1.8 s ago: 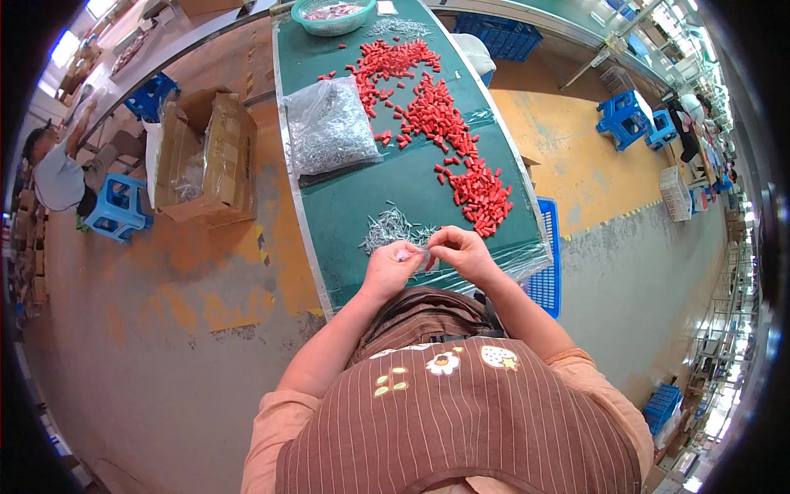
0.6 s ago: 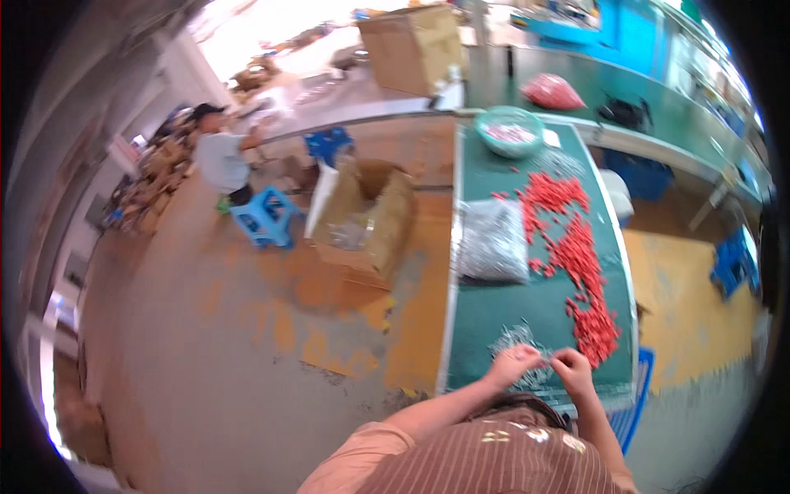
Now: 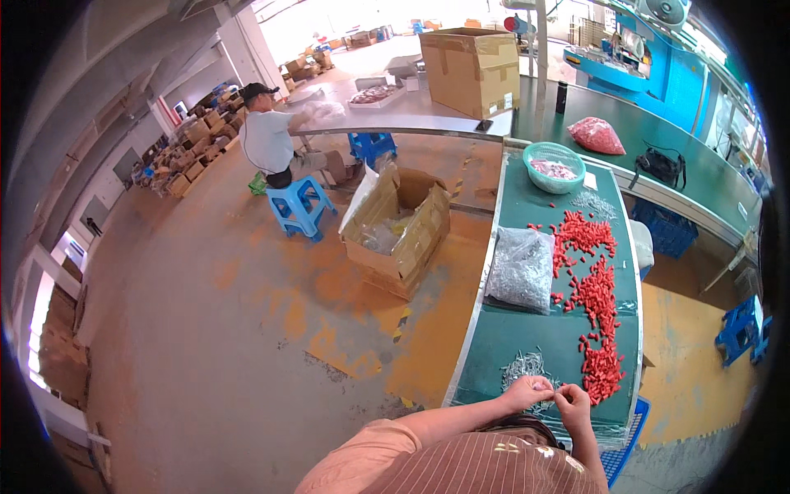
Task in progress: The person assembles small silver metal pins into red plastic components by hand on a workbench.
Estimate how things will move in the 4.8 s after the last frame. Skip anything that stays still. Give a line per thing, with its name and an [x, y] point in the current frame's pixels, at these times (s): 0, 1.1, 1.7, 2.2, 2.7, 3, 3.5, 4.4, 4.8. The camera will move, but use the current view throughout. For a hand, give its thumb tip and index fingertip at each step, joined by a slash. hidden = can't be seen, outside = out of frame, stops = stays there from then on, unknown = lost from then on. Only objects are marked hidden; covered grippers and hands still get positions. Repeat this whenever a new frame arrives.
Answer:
bunch of small clear bags: [539, 385] [522, 390] [527, 386] [528, 382] [529, 388] [527, 389] [525, 391] [513, 385] [512, 383]
left hand: [554, 395]/[552, 395] [537, 401]/[535, 404] [540, 393]/[539, 390] [543, 396]/[538, 397] [541, 397]/[537, 396] [538, 398]/[534, 398] [534, 395]/[530, 393] [522, 392]/[519, 393] [522, 388]/[518, 389]
right hand: [557, 398]/[558, 399] [540, 399]/[539, 398] [553, 399]/[555, 397] [549, 395]/[552, 388] [547, 396]/[548, 396] [543, 399]/[544, 398] [540, 402]/[542, 403] [558, 386]/[556, 384] [555, 390]/[559, 386]

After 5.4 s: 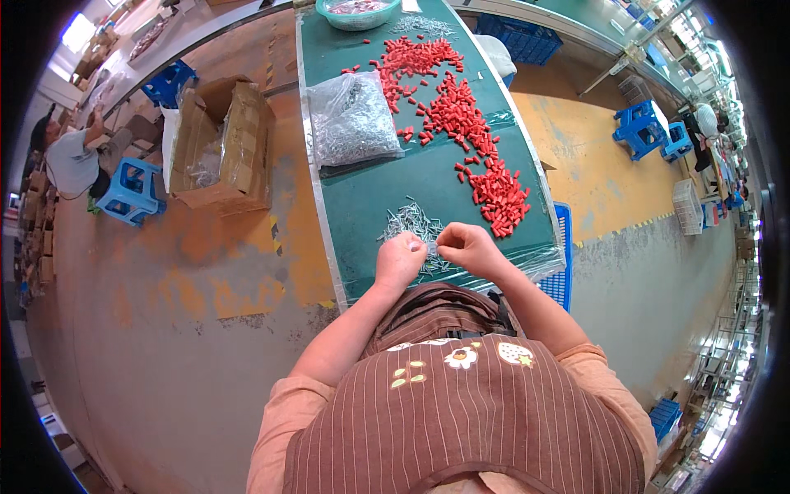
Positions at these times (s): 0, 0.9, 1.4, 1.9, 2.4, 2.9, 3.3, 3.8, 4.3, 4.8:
small clear plastic bag: [431, 251] [429, 252] [426, 251] [425, 252] [422, 253] [427, 251] [428, 249] [425, 249] [414, 249] [422, 250]
bunch of small clear bags: [413, 246] [409, 248] [399, 245] [401, 246] [404, 250] [415, 246] [412, 245] [407, 248] [396, 247] [406, 246]
red plastic plugs: [464, 229] [464, 229] [470, 230] [500, 229] [473, 236] [433, 247] [429, 240] [424, 243] [413, 249] [424, 246]
left hand: [423, 248]/[419, 249] [418, 251]/[416, 254] [415, 252]/[414, 256] [415, 252]/[414, 255] [413, 249]/[411, 251] [423, 249]/[420, 250] [422, 248]/[417, 250] [417, 249]/[414, 252] [405, 249]/[402, 252] [416, 247]/[411, 249]
right hand: [443, 250]/[443, 247] [469, 226]/[465, 223] [475, 230]/[474, 229] [505, 235]/[503, 232] [484, 236]/[483, 232] [437, 253]/[436, 248] [446, 249]/[441, 240] [445, 242]/[441, 238] [432, 239]/[431, 236] [433, 249]/[426, 243]

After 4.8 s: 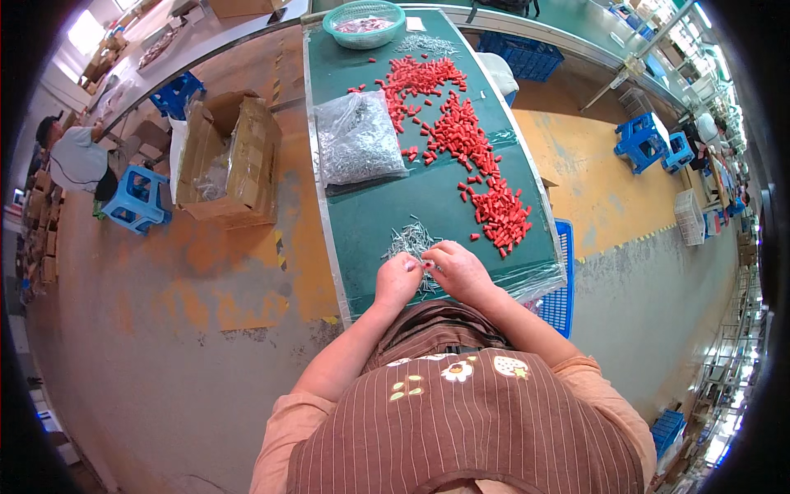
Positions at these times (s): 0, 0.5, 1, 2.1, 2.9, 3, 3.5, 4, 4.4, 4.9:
small clear plastic bag: [425, 268] [435, 266] [452, 265] hidden hidden hidden hidden hidden hidden hidden
small clear plastic bag: hidden hidden hidden [416, 270] [432, 267] [446, 271] [452, 262] [447, 267] [429, 266] [448, 264]
left hand: [419, 265]/[415, 267] [434, 266]/[434, 267] [446, 264]/[445, 265] [419, 266]/[422, 258] [433, 273]/[432, 274] [443, 277]/[442, 274] [451, 264]/[452, 266] [441, 269]/[440, 275] [428, 262]/[427, 263] [446, 268]/[442, 263]
right hand: [436, 268]/[429, 262] [441, 273]/[443, 268] [461, 263]/[462, 255] [538, 270]/[537, 264] [435, 275]/[440, 270] [444, 275]/[451, 273] [458, 264]/[463, 263] [460, 252]/[460, 253] [454, 254]/[454, 251] [452, 267]/[454, 265]

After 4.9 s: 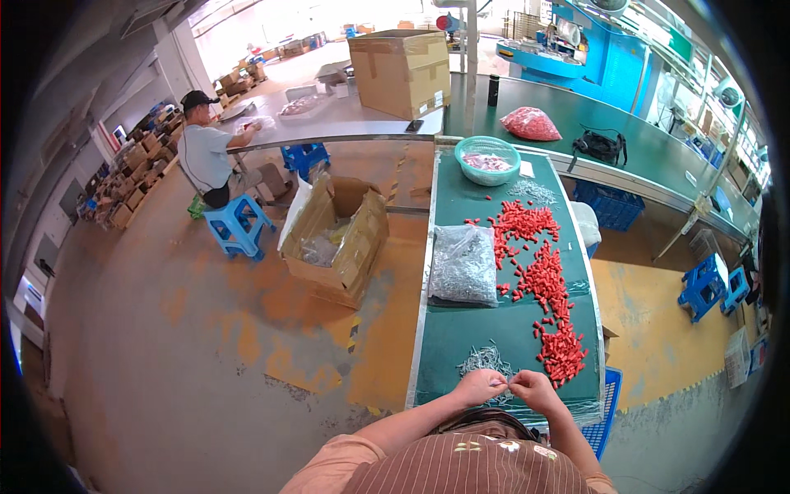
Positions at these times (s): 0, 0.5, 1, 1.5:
small clear plastic bag: [509, 385] [506, 388] [489, 386] [497, 392]
left hand: [506, 388]/[504, 384] [506, 389]/[503, 389] [489, 383]/[485, 383] [500, 393]/[489, 393]

